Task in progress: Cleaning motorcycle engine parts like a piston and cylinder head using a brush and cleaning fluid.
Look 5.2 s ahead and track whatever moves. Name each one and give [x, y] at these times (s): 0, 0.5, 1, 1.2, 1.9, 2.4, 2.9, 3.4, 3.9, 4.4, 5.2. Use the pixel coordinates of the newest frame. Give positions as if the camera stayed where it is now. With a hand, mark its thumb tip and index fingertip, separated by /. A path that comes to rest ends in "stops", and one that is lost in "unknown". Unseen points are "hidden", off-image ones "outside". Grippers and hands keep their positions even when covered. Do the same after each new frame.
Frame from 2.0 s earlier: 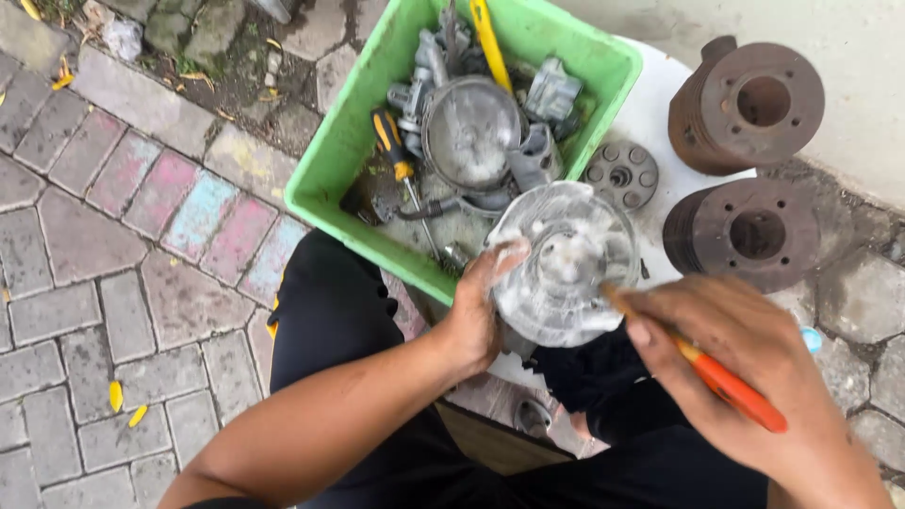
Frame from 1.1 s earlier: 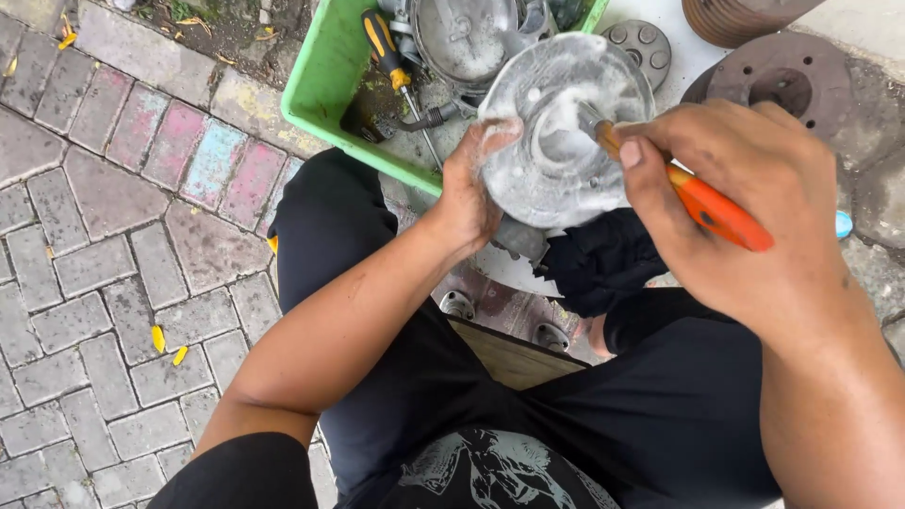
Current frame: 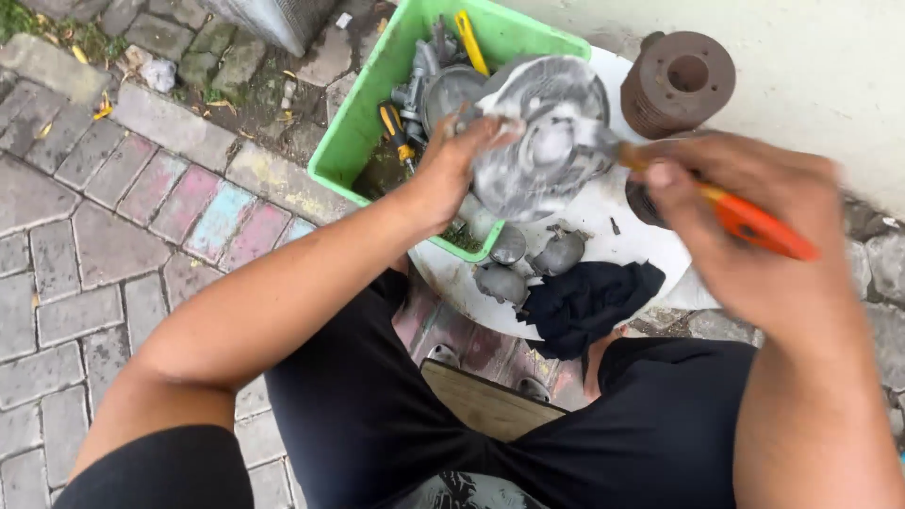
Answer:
orange-handled paintbrush: [690, 191] [743, 165] [629, 183] [652, 158] [655, 169] [690, 163] [694, 128] [691, 168] [624, 172] [695, 127] [693, 112]
silver finned cylinder head: [542, 139] [540, 95] [545, 157] [546, 164] [545, 144] [550, 147] [549, 123] [553, 64] [544, 52] [565, 81] [564, 140]
left hand: [497, 108]/[506, 102] [491, 97]/[525, 105] [511, 131]/[537, 143] [512, 136]/[533, 149] [515, 121]/[534, 126] [511, 120]/[507, 141] [516, 99]/[527, 108] [501, 59]/[522, 61] [468, 45]/[517, 45] [497, 79]/[522, 96] [510, 125]/[517, 112]
right hand: [663, 159]/[648, 153] [727, 148]/[713, 150] [616, 183]/[598, 170] [627, 159]/[609, 159] [640, 165]/[613, 162] [664, 156]/[650, 152] [667, 122]/[658, 141] [687, 143]/[667, 154] [616, 160]/[614, 154] [669, 141]/[667, 142] [679, 115]/[666, 113]

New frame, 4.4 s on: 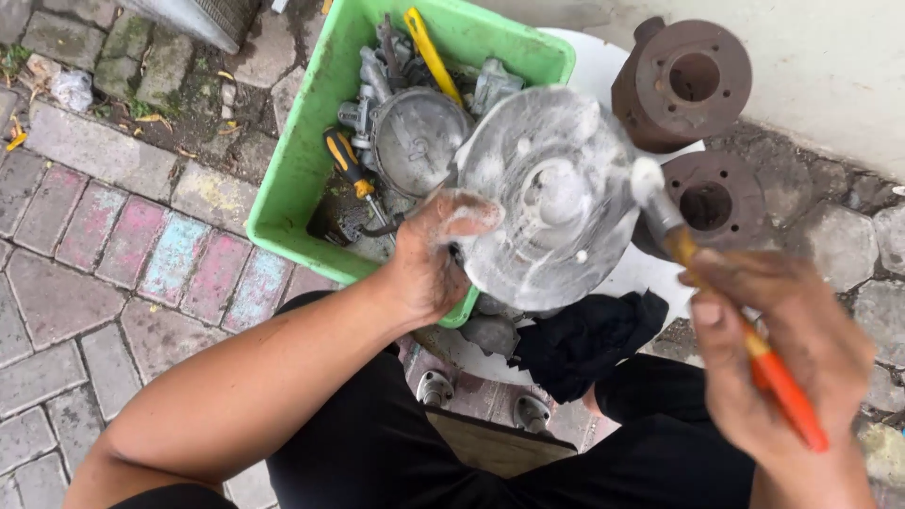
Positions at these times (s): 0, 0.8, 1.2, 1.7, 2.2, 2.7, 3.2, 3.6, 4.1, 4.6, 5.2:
orange-handled paintbrush: [728, 308] [724, 284] [708, 347] [707, 300] [750, 313] [781, 319] [795, 350] [808, 345] [783, 331] [803, 277] [702, 357]
silver finned cylinder head: [546, 198] [550, 241] [540, 222] [535, 225] [530, 216] [549, 249] [546, 251] [543, 247] [549, 255] [557, 261] [518, 235]
left hand: [458, 204]/[493, 212] [481, 242]/[489, 195] [476, 217]/[498, 202] [462, 225]/[495, 199] [445, 210]/[476, 222] [467, 245]/[509, 226] [463, 247]/[476, 209] [475, 269]/[496, 181] [486, 272]/[510, 185] [519, 332]/[542, 224] [524, 303]/[511, 201]
right hand: [693, 328]/[688, 313] [706, 293]/[685, 271] [685, 332]/[666, 308] [694, 305]/[669, 275] [737, 307]/[701, 283] [780, 291]/[738, 264] [802, 325]/[743, 295] [820, 314]/[753, 297] [803, 312]/[744, 287] [839, 257]/[762, 246] [710, 355]/[676, 305]

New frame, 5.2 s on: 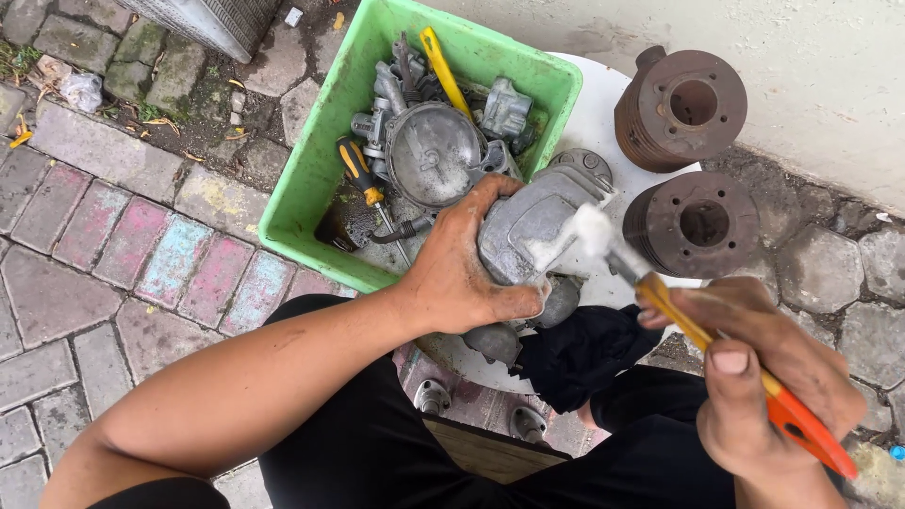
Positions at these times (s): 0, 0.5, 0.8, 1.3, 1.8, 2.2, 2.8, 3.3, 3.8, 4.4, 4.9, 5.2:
orange-handled paintbrush: [711, 346] [723, 327] [662, 388] [689, 329] [693, 358] [726, 345] [591, 324] [530, 313] [835, 203] [804, 221] [727, 224] [740, 248]
silver finned cylinder head: [540, 229] [540, 230] [548, 255] [550, 237] [551, 246] [561, 237] [409, 191] [428, 270] [412, 259] stops
rusty finned cylinder block: [692, 223] [692, 223] [692, 223] [692, 223] [692, 223] [692, 223] [692, 223] [692, 223] [692, 223] [700, 237] [647, 261] [664, 267]
left hand: [542, 296]/[529, 202] [544, 289]/[537, 220] [513, 253]/[518, 204] [512, 245]/[506, 182] [523, 249]/[518, 187] [562, 250]/[521, 187] [405, 267]/[393, 205] [418, 330]/[449, 265] [596, 317]/[630, 264] [694, 301]/[695, 266] [656, 321]/[608, 277] [684, 327]/[668, 232]
right hand: [719, 343]/[686, 299] [710, 326]/[674, 287] [649, 386]/[620, 342] [660, 331]/[641, 292] [661, 343]/[643, 303] [681, 347]/[658, 304] [558, 309]/[540, 296] [524, 319]/[536, 325] [785, 197]/[802, 210] [763, 195]/[802, 231] [680, 238]/[706, 241] [693, 259]/[717, 257]

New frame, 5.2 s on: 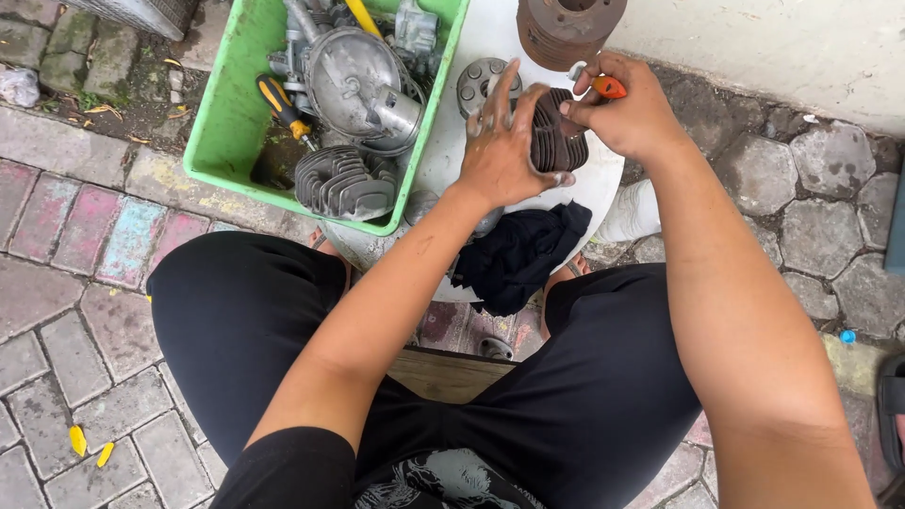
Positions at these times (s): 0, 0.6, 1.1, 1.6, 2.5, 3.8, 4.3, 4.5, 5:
orange-handled paintbrush: [598, 83] [578, 70] [568, 61] [587, 53] [586, 105] [600, 189] [602, 149] [614, 127] [621, 153]
rusty finned cylinder block: [552, 131] [536, 134] [525, 128] [531, 125] [534, 133] [553, 189] [556, 171] [560, 154] [569, 164]
left hand: [575, 182]/[545, 92] [536, 190]/[544, 82] [510, 194]/[504, 74] [524, 190]/[507, 81] [527, 202]/[517, 99] [525, 227]/[570, 156] [520, 182]/[533, 121] [526, 155]/[525, 116] [554, 203]/[536, 133]
right hand: [564, 107]/[581, 97] [556, 108]/[556, 90] [532, 63]/[558, 68] [585, 57]/[569, 64] [527, 116]/[581, 131] [555, 205]/[598, 185] [556, 153]/[591, 135] [572, 122]/[597, 133] [575, 106]/[596, 137]

